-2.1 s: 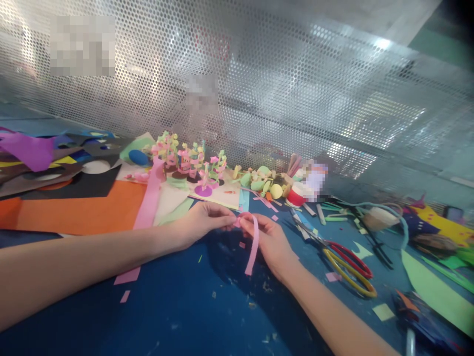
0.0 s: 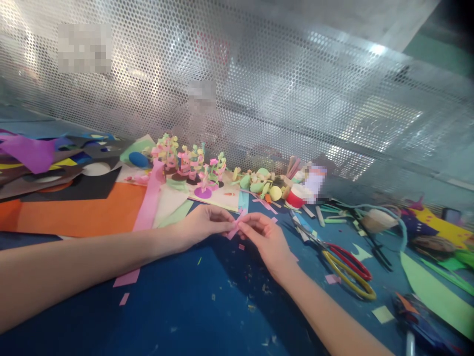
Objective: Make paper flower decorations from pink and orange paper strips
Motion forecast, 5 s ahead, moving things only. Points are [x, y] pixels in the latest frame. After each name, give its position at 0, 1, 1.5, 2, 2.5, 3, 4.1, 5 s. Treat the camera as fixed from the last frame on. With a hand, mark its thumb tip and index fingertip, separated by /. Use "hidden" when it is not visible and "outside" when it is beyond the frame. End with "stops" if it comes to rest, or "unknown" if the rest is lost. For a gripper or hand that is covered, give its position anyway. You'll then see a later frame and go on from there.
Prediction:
narrow pink paper strip: [238, 224] [236, 235] [238, 233] [245, 226] [245, 228] [243, 225] [232, 231] [247, 232]
right hand: [241, 223]/[242, 223] [239, 228]/[240, 226] [239, 227]/[241, 225] [241, 224]/[240, 225] [242, 228]/[236, 223] [239, 226]/[238, 226] [239, 231]/[234, 228] [240, 223]/[239, 222]

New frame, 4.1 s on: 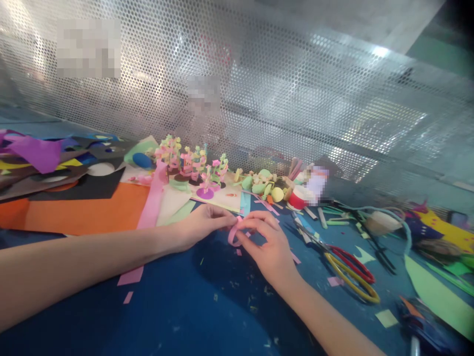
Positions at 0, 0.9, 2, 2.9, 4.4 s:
narrow pink paper strip: [234, 231] [249, 233] [245, 222] [239, 226] [234, 227]
right hand: [241, 232]/[236, 229] [242, 224]/[242, 222] [244, 223]/[246, 224] [243, 225]/[242, 226] [241, 228]/[240, 221]

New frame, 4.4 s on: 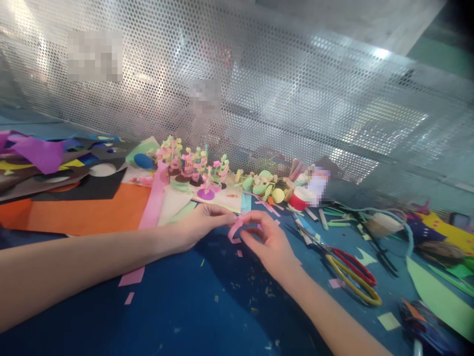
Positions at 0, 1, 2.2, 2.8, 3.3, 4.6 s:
narrow pink paper strip: [236, 228] [244, 216] [241, 221] [244, 221] [241, 227] [239, 225]
left hand: [237, 218]/[240, 226] [241, 226]/[245, 228] [239, 229]/[239, 234] [236, 227]/[240, 229] [239, 225]/[239, 229] [239, 222]/[239, 225]

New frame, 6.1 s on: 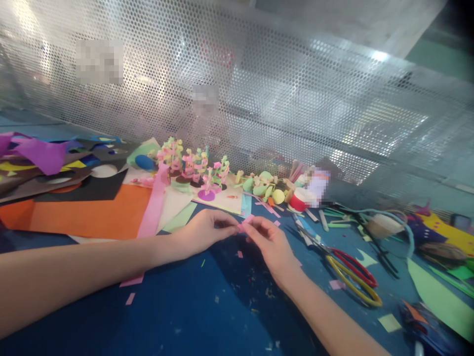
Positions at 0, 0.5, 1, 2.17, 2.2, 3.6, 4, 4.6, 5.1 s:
left hand: [239, 230]/[242, 232] [240, 224]/[243, 223] [240, 228]/[240, 221] [241, 224]/[244, 223] [240, 224]/[243, 222] [241, 228]/[244, 225] [241, 230]/[240, 222] [240, 228]/[243, 227] [243, 231]/[247, 228]
right hand: [245, 224]/[244, 230] [245, 224]/[246, 228] [244, 226]/[247, 221] [245, 223]/[244, 221] [245, 224]/[244, 221] [242, 227]/[244, 227] [242, 225]/[244, 226] [244, 224]/[241, 231] [244, 227]/[242, 240]

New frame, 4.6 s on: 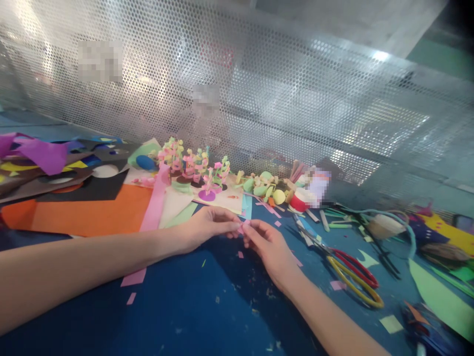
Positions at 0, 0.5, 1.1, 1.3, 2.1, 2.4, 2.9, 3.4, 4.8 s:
left hand: [241, 228]/[243, 227] [244, 231]/[247, 229] [242, 225]/[242, 230] [238, 218]/[240, 229] [240, 223]/[240, 223] [241, 223]/[240, 224] [241, 224]/[243, 218] [241, 223]/[243, 219] [242, 234]/[242, 222]
right hand: [245, 224]/[241, 231] [244, 227]/[242, 240] [246, 222]/[238, 229] [245, 224]/[240, 231] [241, 234]/[240, 230] [242, 232]/[242, 230] [243, 228]/[245, 228] [243, 228]/[247, 228] [247, 223]/[249, 234]

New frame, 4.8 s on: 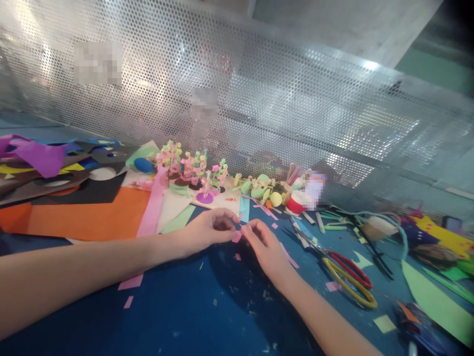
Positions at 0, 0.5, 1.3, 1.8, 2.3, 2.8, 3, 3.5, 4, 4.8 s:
narrow pink paper strip: [238, 234] [240, 229] [237, 230] [243, 228] [241, 229] [242, 227] [245, 226] [244, 224] [238, 225] [235, 224]
right hand: [244, 225]/[246, 236] [239, 231]/[239, 232] [237, 235]/[241, 236] [240, 231]/[239, 230] [239, 230]/[240, 232] [248, 224]/[245, 227] [250, 221]/[249, 225] [241, 229]/[239, 231] [242, 229]/[241, 228] [243, 228]/[248, 226]

